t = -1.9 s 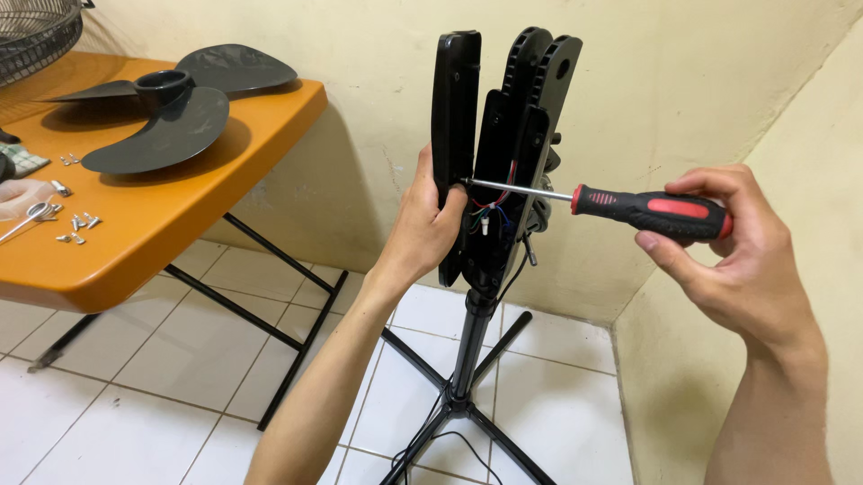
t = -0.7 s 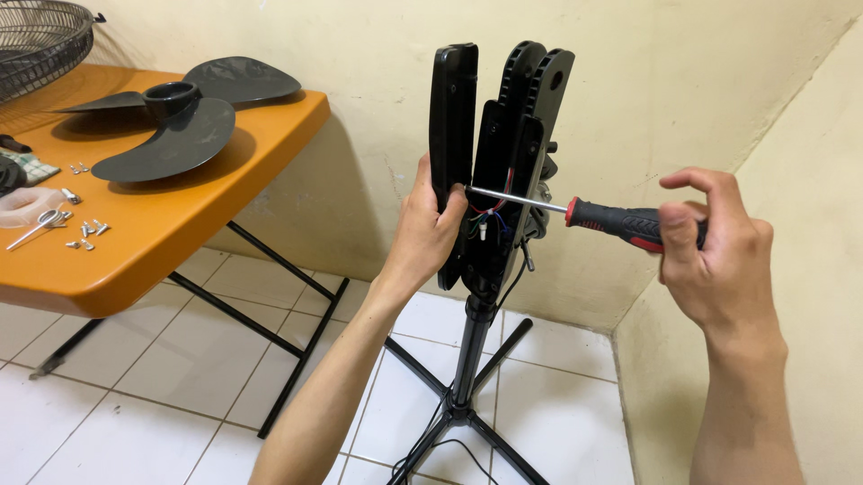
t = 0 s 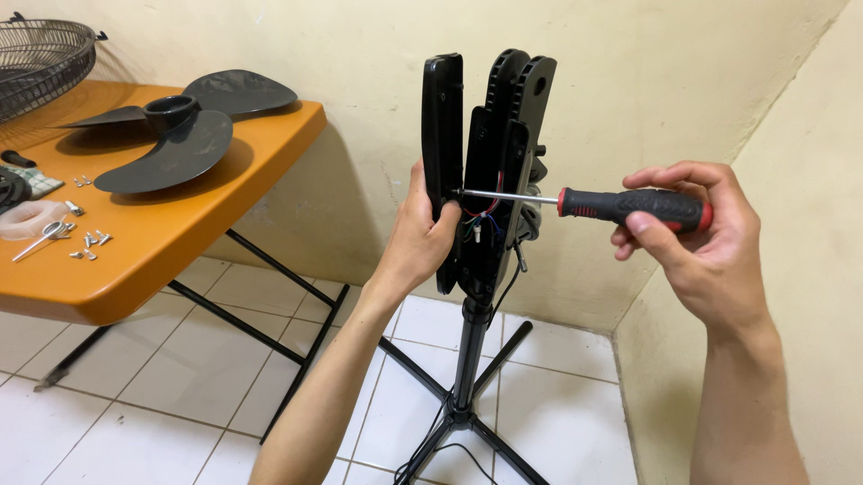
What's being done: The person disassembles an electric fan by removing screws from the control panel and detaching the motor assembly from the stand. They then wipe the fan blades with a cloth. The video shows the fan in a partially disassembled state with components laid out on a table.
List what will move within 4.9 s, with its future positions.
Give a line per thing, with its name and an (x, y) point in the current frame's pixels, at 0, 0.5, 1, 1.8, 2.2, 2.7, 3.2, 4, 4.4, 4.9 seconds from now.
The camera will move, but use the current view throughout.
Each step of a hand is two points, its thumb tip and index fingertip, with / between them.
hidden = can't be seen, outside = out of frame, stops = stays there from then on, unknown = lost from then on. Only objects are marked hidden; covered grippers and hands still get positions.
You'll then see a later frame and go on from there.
red and black screwdriver: (584, 203) (583, 204) (584, 207) (592, 205) (613, 201) (650, 213) (685, 207) (676, 212) (661, 219) (640, 220)
black control panel cover: (442, 159) (440, 159) (441, 158) (445, 160) (446, 161) (462, 165) (480, 170) (460, 190) stops
small silver screw: (456, 191) (455, 193) (455, 192) (459, 197) (477, 191) (494, 216) (531, 201) (524, 205) (514, 214) (499, 219)
left hand: (450, 200)/(437, 147) (449, 206)/(436, 143) (449, 203)/(434, 142) (452, 205)/(439, 140) (454, 207)/(435, 143) (478, 214)/(433, 141) (509, 226)/(438, 143) (492, 215)/(397, 132) (496, 225)/(488, 186) (488, 229)/(481, 214)
right hand: (634, 210)/(658, 174) (643, 222)/(663, 187) (637, 226)/(666, 186) (651, 208)/(669, 185) (683, 199)/(701, 187) (739, 198)/(755, 193) (781, 199)/(787, 192) (768, 200)/(773, 198) (748, 212)/(755, 207) (723, 207)/(732, 201)

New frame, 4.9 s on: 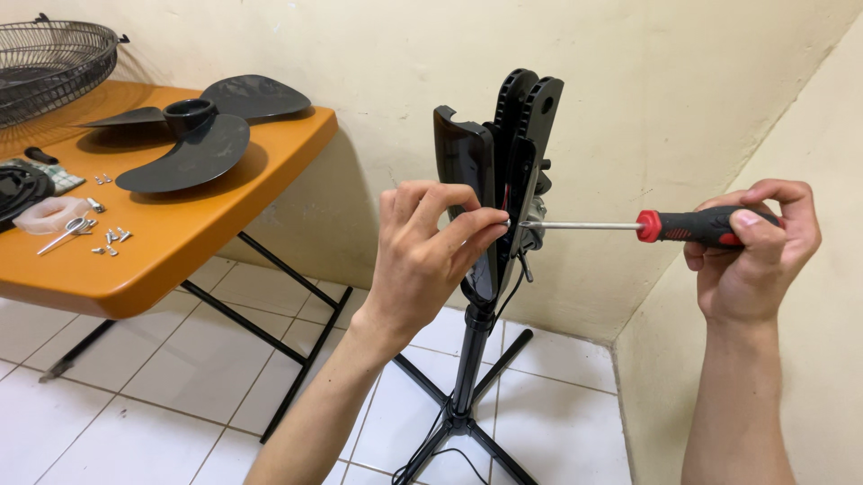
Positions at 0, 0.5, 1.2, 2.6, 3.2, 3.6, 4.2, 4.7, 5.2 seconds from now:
red and black screwdriver: (658, 226) (607, 122) (176, 145) (229, 265) (338, 258) (633, 388) (642, 458) (640, 394) (636, 377)
black control panel cover: (468, 195) (468, 195) (468, 195) (468, 195) (468, 195) (465, 212) (471, 247) (469, 224) (475, 223)
small silver screw: (514, 222) (421, 203) (192, 292) hidden (196, 321) stops
left hand: (505, 232)/(498, 216) (388, 170)/(378, 155) (2, 156)/outside (77, 233)/(77, 217) (290, 236)/(277, 178) (485, 235)/(443, 220) (438, 228)/(490, 276) (436, 199)/(478, 238) (439, 197)/(486, 238)
right hand: (744, 215)/(753, 209) (624, 219)/(627, 225) (113, 187)/(157, 189) (173, 301)/(213, 284) (239, 313)/(293, 269) (593, 455)/(602, 418) outside (680, 426)/(673, 402) (668, 408)/(664, 378)

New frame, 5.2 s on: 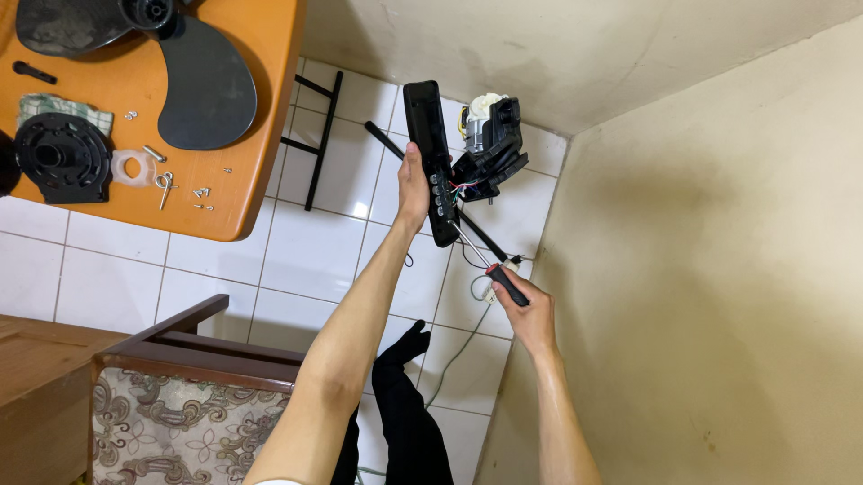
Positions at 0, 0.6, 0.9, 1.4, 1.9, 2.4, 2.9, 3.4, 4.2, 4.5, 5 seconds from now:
red and black screwdriver: (491, 268) (488, 266) (486, 269) (487, 269) (491, 267) (497, 242) (494, 232) (501, 227) stops
black control panel cover: (433, 164) (433, 164) (433, 163) (434, 163) (438, 162) (442, 154) (438, 149) (450, 140) (443, 140) stops
left hand: (409, 145)/(440, 152) (408, 143)/(438, 152) (407, 140)/(441, 152) (406, 140)/(442, 149) (412, 136)/(442, 147) (424, 125)/(436, 126) (424, 123)/(438, 132) (433, 193)/(432, 167) (424, 195)/(425, 175) stops
right hand: (495, 286)/(502, 267) (494, 286)/(500, 268) (491, 287)/(497, 272) (493, 288)/(497, 274) (496, 284)/(500, 268) (516, 253)/(519, 250) (511, 250)/(521, 232) (527, 249)/(530, 234) (529, 237)/(540, 214) (557, 213)/(542, 242) (531, 237)/(541, 218)

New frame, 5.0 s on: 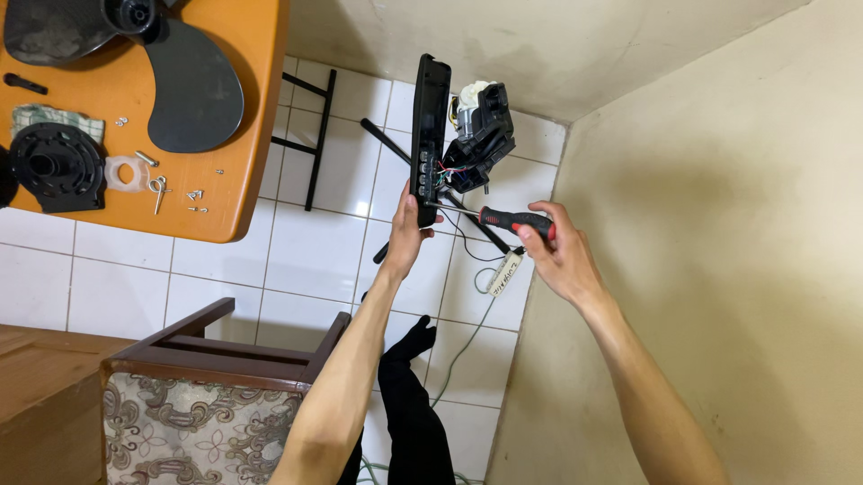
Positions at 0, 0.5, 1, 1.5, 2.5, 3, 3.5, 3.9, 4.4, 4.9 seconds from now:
red and black screwdriver: (489, 217) (488, 214) (486, 211) (492, 211) (504, 210) stops
left hand: (408, 193)/(416, 173) (408, 193)/(414, 174) (415, 196)/(413, 177) (440, 207)/(418, 182) (419, 210)/(419, 185) (418, 211)/(419, 190) (418, 207)/(433, 197) (417, 204)/(433, 198) (417, 205)/(421, 195) (417, 204)/(424, 194)
right hand: (524, 230)/(533, 211) (515, 229)/(535, 201) (508, 223)/(528, 200) (509, 226)/(524, 194) (524, 220)/(546, 191) (531, 204)/(546, 190) (528, 217)/(540, 193) (526, 220)/(536, 196) (529, 218)/(536, 193) (532, 223)/(544, 186)

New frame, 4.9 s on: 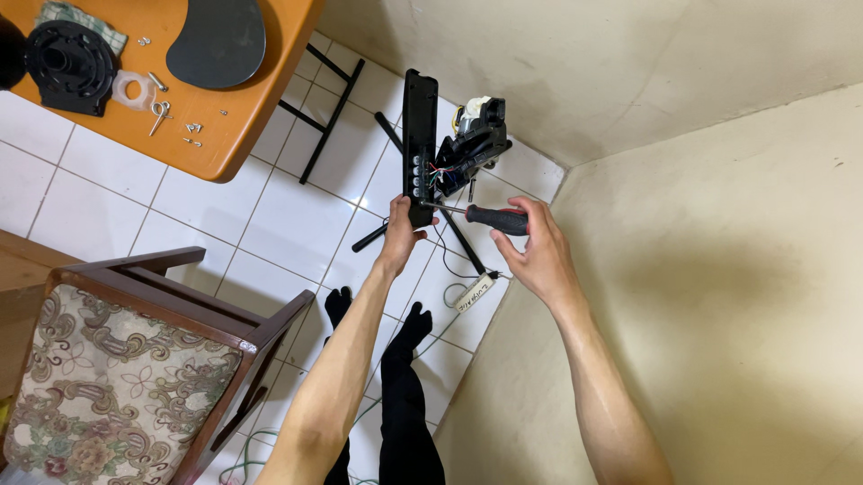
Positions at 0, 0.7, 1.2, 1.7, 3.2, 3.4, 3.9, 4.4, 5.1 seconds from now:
left hand: (403, 199)/(413, 193) (417, 205)/(409, 193) (417, 203)/(411, 192) (417, 203)/(409, 192) (421, 206)/(410, 192) stops
right hand: (495, 233)/(514, 203) (503, 223)/(517, 210) (500, 225)/(510, 201) (504, 222)/(519, 194) (506, 224)/(524, 200) (511, 213)/(527, 201) (510, 215)/(522, 200) stops

